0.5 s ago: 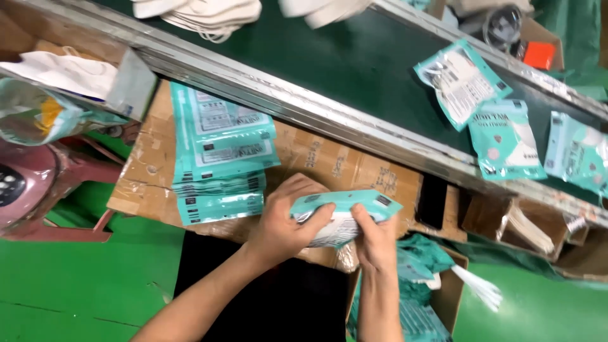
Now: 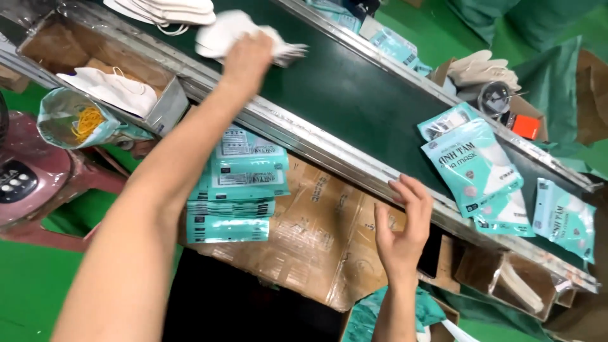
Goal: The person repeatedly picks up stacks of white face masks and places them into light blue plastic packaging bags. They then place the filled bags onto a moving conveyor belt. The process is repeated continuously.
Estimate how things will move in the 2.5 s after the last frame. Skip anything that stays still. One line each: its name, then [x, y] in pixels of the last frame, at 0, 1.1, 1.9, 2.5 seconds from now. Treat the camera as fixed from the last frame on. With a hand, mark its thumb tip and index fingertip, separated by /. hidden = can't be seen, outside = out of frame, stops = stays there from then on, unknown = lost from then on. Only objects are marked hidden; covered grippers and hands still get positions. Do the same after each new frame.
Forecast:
stack of white face masks: [242, 38] [344, 228] [284, 187] [300, 230]
light blue plastic packaging bag: [245, 147] [245, 147] [245, 147] [287, 150]
left hand: [266, 64]/[269, 54] [329, 238]/[322, 198] [267, 177]/[268, 168] [282, 220]/[278, 209]
right hand: [390, 201]/[407, 181] [346, 239]/[350, 226] [305, 179]/[305, 168] [317, 207]/[323, 199]

